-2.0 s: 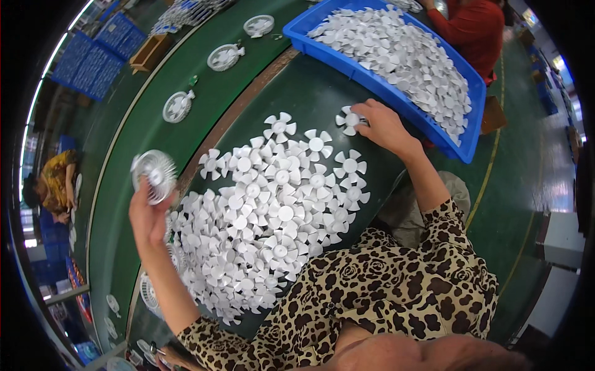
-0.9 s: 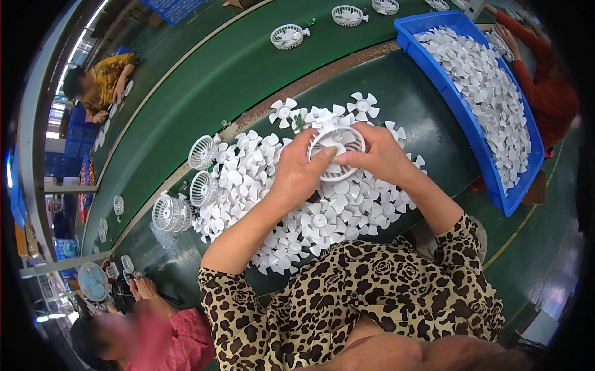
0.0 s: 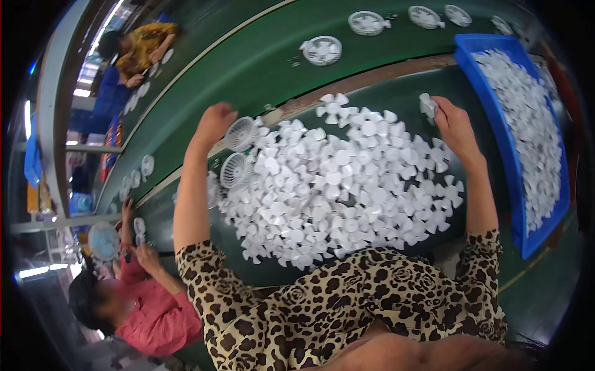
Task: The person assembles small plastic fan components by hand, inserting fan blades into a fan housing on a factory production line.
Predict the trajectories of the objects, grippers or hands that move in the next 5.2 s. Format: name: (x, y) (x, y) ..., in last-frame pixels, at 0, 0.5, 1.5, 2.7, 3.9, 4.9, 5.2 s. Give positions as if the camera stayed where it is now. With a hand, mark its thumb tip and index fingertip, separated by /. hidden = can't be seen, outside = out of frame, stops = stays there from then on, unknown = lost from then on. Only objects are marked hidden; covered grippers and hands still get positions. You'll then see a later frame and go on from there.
white fan housing: (241, 134) (229, 102) (349, 146) (371, 29) stops
white fan housing: (235, 171) (235, 171) (235, 171) (235, 171) (373, 126) (276, 72) (258, 63)
white fan housing: (147, 165) (147, 165) (147, 165) (147, 165) (147, 165) (147, 165) (185, 133)
white fan blade: (428, 107) (435, 121) (343, 130) (370, 29) stops
white fan blade: hidden hidden hidden (365, 117) (380, 132) (285, 69) hidden
white fan blade: hidden hidden hidden hidden hidden (311, 114) (319, 92)
left hand: (232, 115)/(228, 113) (218, 97)/(225, 99) (350, 141)/(352, 141) (229, 142)/(230, 137) (355, 112)/(364, 121) (278, 74)/(277, 75) (190, 115)/(187, 112)
right hand: (434, 112)/(429, 103) (442, 128)/(440, 114) (359, 161)/(362, 143) (389, 130)/(371, 124) (387, 148)/(390, 129) (345, 114)/(336, 99) (352, 98)/(346, 92)

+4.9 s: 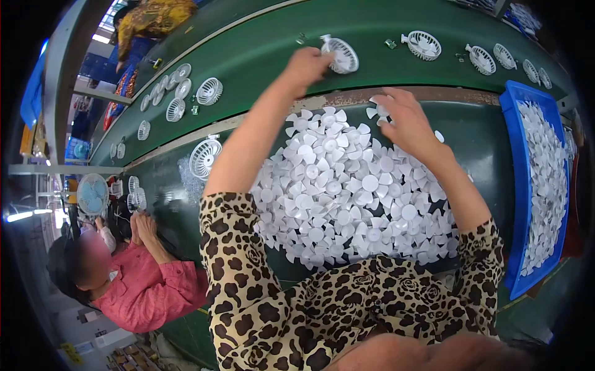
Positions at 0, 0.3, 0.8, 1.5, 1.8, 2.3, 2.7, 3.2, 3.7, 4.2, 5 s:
white fan housing: (340, 56) (409, 36) stops
white fan housing: (209, 91) (214, 92) (302, 48) (481, 211) (421, 192) (360, 83) (337, 44) stops
white fan housing: (176, 109) (176, 109) (176, 109) (176, 109) (176, 109) (176, 109) (199, 96) (212, 90) (256, 55) (401, 132) (379, 149)
white fan blade: (379, 109) (387, 90) (450, 120) (459, 186) (412, 172) (352, 81) (318, 44) stops
white fan blade: hidden hidden hidden hidden hidden hidden hidden (452, 153) (467, 145) (400, 130) (375, 148)
left hand: (332, 58)/(329, 58) (220, 76)/(217, 72) (268, 58)/(268, 57) (406, 125)/(408, 134) (396, 141)/(391, 130) (329, 71)/(323, 69) (201, 70)/(199, 71) (211, 87)/(203, 89) (248, 56)/(251, 55) (398, 112)/(404, 127) (389, 142)/(386, 126)
right hand: (392, 117)/(387, 100) (401, 103)/(396, 96) (445, 129)/(443, 113) (416, 158)/(425, 144) (415, 154)/(428, 130) (415, 133)/(418, 117) (460, 176)/(462, 159) (456, 160)/(460, 148) (470, 156)/(475, 145) (421, 164)/(429, 147) (406, 160)/(414, 146)

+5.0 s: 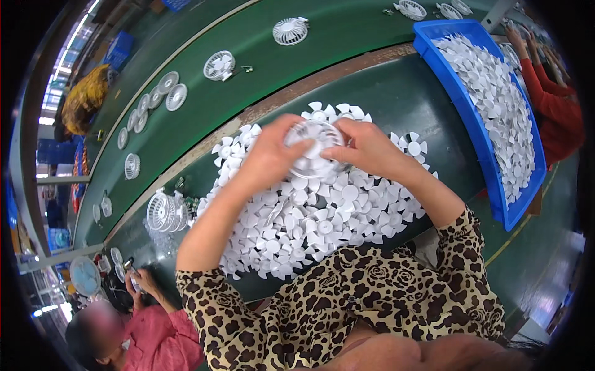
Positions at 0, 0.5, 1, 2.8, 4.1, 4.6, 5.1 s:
white fan housing: (314, 148) (255, 50) stops
white fan housing: (132, 165) (132, 165) (131, 165) (311, 149) (218, 93) stops
white fan housing: hidden hidden hidden (171, 213) (171, 213) (172, 206) (247, 151)
white fan blade: (314, 148) (255, 49) stops
white fan blade: hidden (336, 118) (362, 102) (315, 143) (218, 92) stops
white fan blade: hidden hidden hidden hidden (367, 120) (374, 118) (326, 146)
left hand: (308, 141)/(302, 126) (171, 103)/(165, 109) (143, 159)/(144, 163) (302, 123)/(314, 130) (163, 159)/(159, 157) (160, 187)/(160, 181) (231, 135)/(245, 133)
right hand: (333, 151)/(339, 135) (367, 135)/(354, 116) (392, 115)/(399, 103) (324, 153)/(326, 136) (375, 125)/(370, 112) (385, 126)/(378, 110) (336, 149)/(334, 123)

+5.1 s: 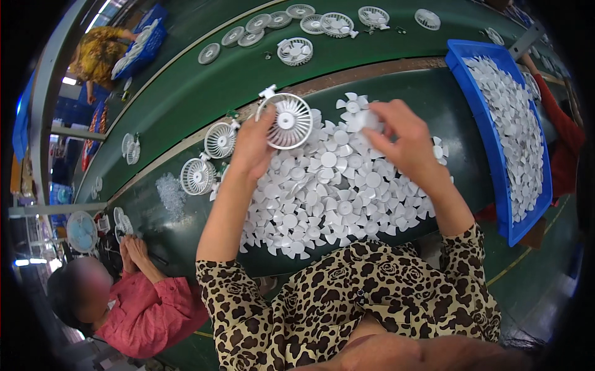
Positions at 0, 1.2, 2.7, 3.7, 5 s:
white fan housing: (286, 121) (264, 54) (339, 32) stops
white fan housing: (221, 140) hidden (324, 123) (292, 71) (287, 56)
white fan housing: (198, 176) (198, 176) (198, 176) (198, 176) (299, 115)
white fan blade: (365, 123) (265, 54) (339, 31) stops
white fan blade: (351, 105) (348, 106) (379, 115) (292, 72) (287, 55)
left hand: (270, 107)/(282, 108) (252, 56)/(257, 62) (303, 109)/(313, 118) (284, 70)/(285, 72) (280, 101)/(294, 113)
right hand: (369, 133)/(371, 109) (361, 116)/(345, 103) (380, 129)/(382, 109) (365, 157)/(372, 140) (339, 173)/(339, 146)

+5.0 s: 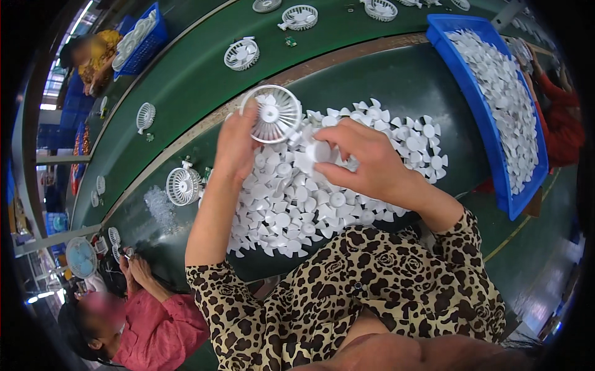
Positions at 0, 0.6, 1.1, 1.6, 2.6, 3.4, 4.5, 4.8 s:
white fan housing: (271, 114) (301, 147) (231, 73) (227, 32) stops
white fan housing: (145, 116) (145, 116) (145, 116) (170, 92) (221, 89) (325, 135) (244, 43) (244, 43)
white fan blade: (316, 152) (299, 146) (231, 72) (227, 32) stops
white fan blade: hidden hidden hidden (355, 107) (368, 114) (319, 127) (274, 55) (260, 36)
left hand: (253, 99)/(270, 108) (305, 144)/(300, 133) (225, 74)/(224, 69) (177, 99)/(170, 98) (206, 92)/(204, 93) (299, 118)/(313, 121) (212, 87)/(212, 83) (172, 176)/(168, 172)
right hand: (324, 168)/(321, 140) (326, 145)/(329, 110) (354, 114)/(356, 99) (370, 147)/(361, 125) (371, 125)/(368, 109) (324, 142)/(327, 126) (352, 105)/(345, 92) (357, 101)/(357, 86)

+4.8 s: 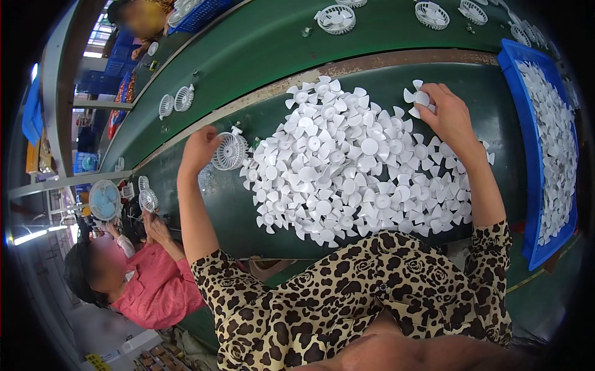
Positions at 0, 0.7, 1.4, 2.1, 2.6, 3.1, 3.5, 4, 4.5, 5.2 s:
white fan housing: (228, 150) (338, 112) (381, 137) (327, 13) stops
white fan housing: (183, 98) (183, 98) (183, 98) (183, 98) (215, 78) (302, 45) (475, 102) (467, 141) (323, 26) (321, 24)
white fan blade: (419, 98) (379, 140) (379, 136) (360, 56) (345, 13) stops
white fan blade: hidden hidden hidden hidden (421, 114) (437, 116) (406, 100) (409, 127) (313, 32) (321, 24)
left hand: (219, 137)/(215, 133) (320, 96)/(333, 103) (366, 138)/(362, 120) (281, 38)/(279, 38) (204, 90)/(204, 89) (280, 57)/(289, 59) (380, 85)/(389, 89) (384, 121)/(383, 106) (301, 32)/(300, 29) (200, 78)/(199, 79)
right hand: (423, 108)/(425, 93) (381, 151)/(382, 127) (379, 150)/(385, 123) (449, 141)/(452, 124) (448, 117)/(448, 103) (434, 127)/(439, 111) (401, 125)/(410, 112) (396, 138)/(409, 104) (471, 126)/(476, 113) (456, 144)/(452, 127)

